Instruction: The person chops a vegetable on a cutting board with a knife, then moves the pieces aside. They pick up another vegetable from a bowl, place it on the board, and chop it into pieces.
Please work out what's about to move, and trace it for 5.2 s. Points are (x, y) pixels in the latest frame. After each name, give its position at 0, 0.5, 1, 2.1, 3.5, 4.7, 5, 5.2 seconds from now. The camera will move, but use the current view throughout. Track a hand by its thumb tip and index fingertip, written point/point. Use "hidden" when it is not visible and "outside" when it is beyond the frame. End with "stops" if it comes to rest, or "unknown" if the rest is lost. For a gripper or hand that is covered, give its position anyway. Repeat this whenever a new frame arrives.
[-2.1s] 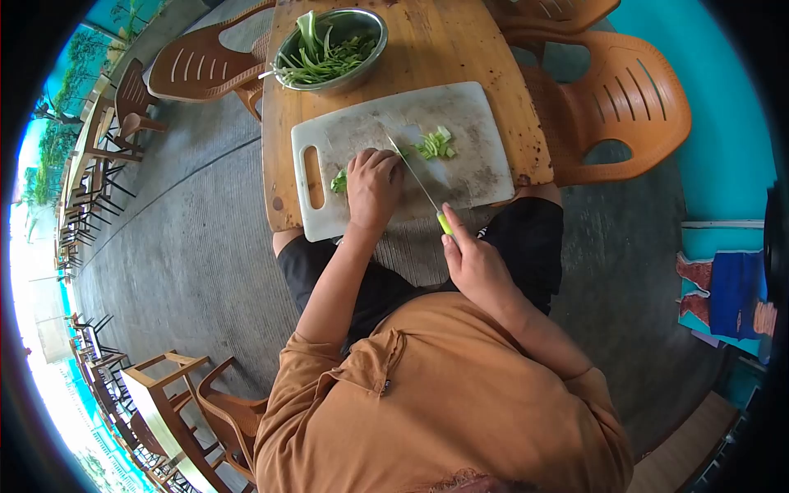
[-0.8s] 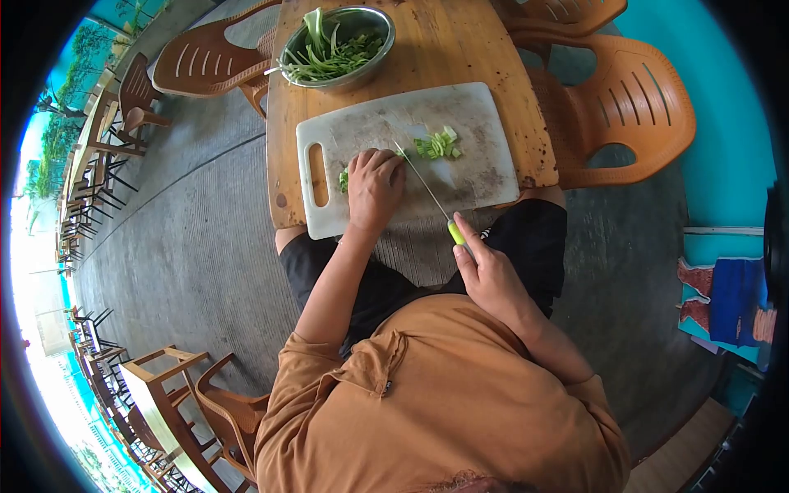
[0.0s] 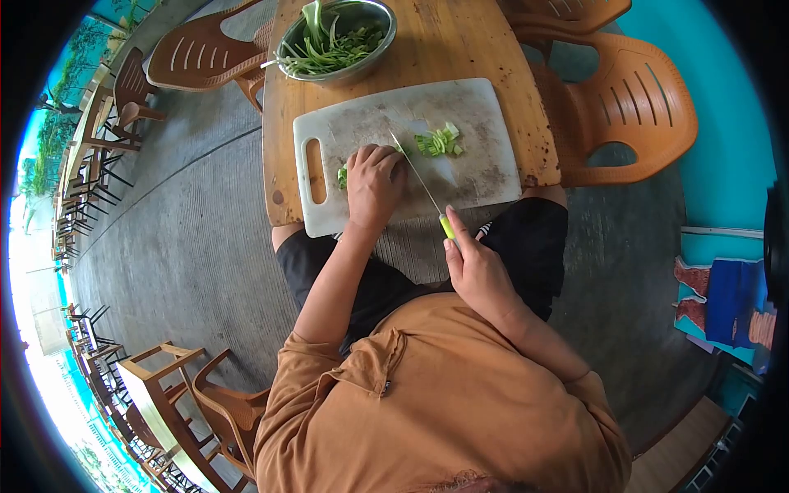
knife with green handle: (432, 198) (431, 198) (445, 187) (434, 208) (430, 200) (444, 201) stops
right hand: (446, 242)/(452, 204) (446, 241)/(451, 201) (457, 226)/(462, 190) (451, 253)/(454, 216) (446, 245)/(451, 206) (462, 246)/(464, 211) stops

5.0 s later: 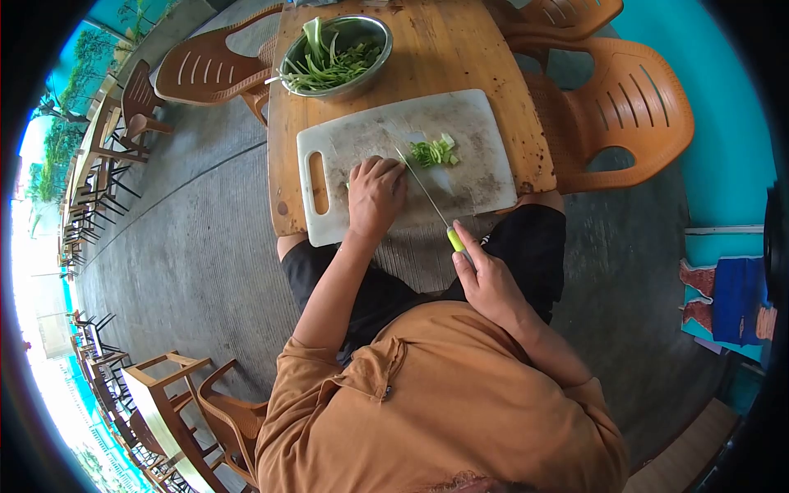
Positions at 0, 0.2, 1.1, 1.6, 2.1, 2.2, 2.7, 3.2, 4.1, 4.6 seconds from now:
bunch of green vegetable stalks: (376, 174) (376, 175) (376, 174) (376, 175) (395, 165) (396, 164) (395, 165) (394, 164) (395, 165) hidden

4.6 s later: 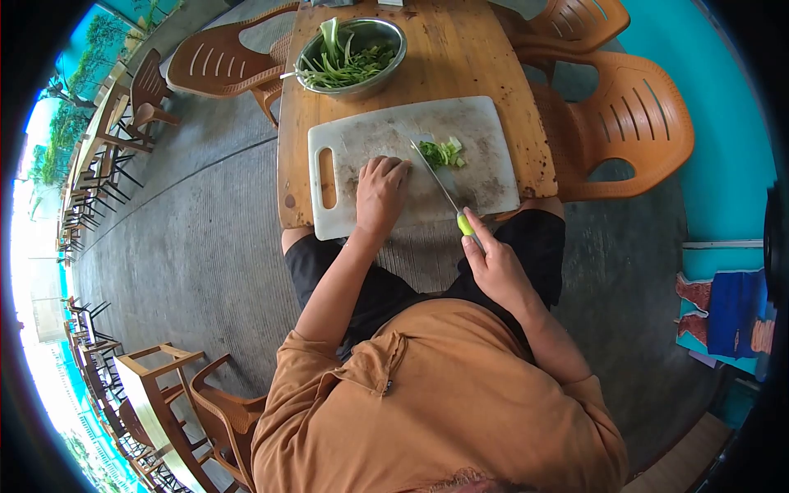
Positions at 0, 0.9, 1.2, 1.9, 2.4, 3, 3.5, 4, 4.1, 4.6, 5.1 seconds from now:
knife with green handle: (449, 198) (443, 208) (437, 208) (437, 206) (433, 201) (431, 204) (439, 202) (441, 199) (440, 200) (431, 204) (429, 207)
right hand: (464, 237)/(467, 206) (458, 248)/(461, 216) (455, 249)/(455, 222) (456, 246)/(449, 220) (449, 239)/(445, 217) (444, 242)/(444, 212) (452, 242)/(455, 210) (455, 235)/(453, 214) (455, 236)/(452, 215) (449, 240)/(445, 219) (446, 242)/(444, 219)

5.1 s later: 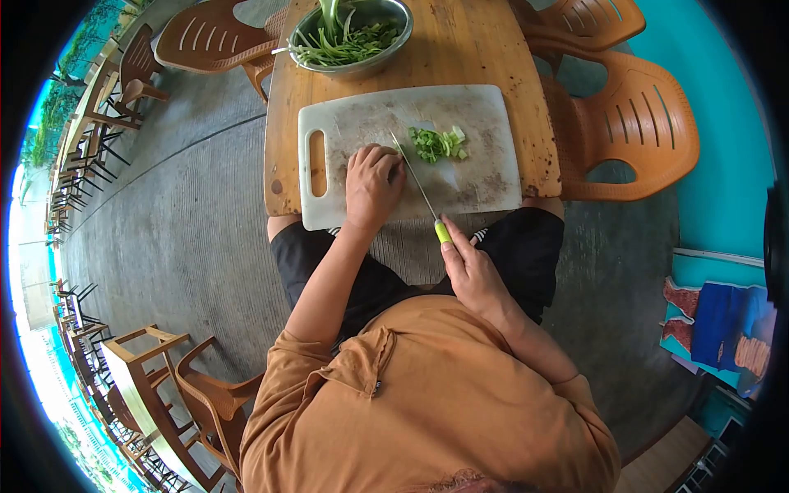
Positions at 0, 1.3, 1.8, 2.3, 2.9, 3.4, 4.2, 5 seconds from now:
knife with green handle: (428, 202) (437, 195) (445, 189) (444, 195) (439, 201) (433, 192) (442, 185) (436, 197)
left hand: (401, 162)/(400, 155) (399, 163)/(398, 154) (408, 149)/(408, 141) (406, 154)/(404, 145) stops
right hand: (444, 242)/(443, 215) (451, 234)/(452, 207) (459, 228)/(456, 204) (463, 236)/(457, 210) (458, 240)/(455, 216) (450, 227)/(449, 204) (454, 223)/(456, 196) (452, 234)/(451, 211)

